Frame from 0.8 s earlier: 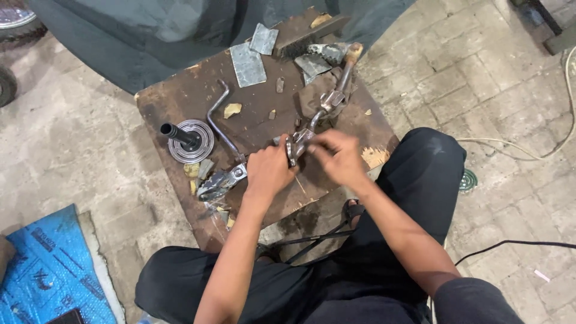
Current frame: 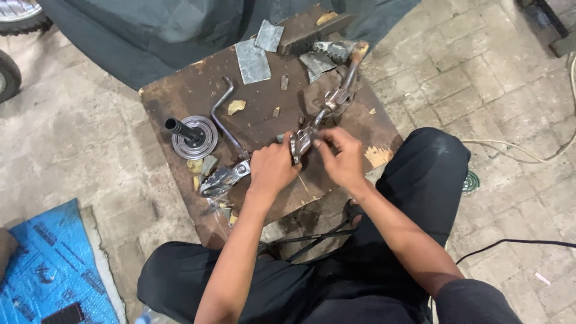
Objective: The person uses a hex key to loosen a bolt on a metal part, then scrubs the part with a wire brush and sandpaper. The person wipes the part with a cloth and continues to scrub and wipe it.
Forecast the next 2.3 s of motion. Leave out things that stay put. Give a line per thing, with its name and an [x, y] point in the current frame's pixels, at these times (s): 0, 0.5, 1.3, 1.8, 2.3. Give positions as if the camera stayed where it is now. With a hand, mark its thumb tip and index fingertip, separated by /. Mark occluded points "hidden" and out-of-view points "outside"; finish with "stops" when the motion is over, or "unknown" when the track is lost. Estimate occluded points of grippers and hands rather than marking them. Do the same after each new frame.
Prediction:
small sandpaper scrap: [316, 138] [329, 133] [322, 127] [324, 139] [320, 139]
right hand: [316, 140]/[317, 137] [327, 134]/[329, 130] [326, 132]/[328, 128] [320, 143]/[322, 141] [319, 143]/[320, 140]

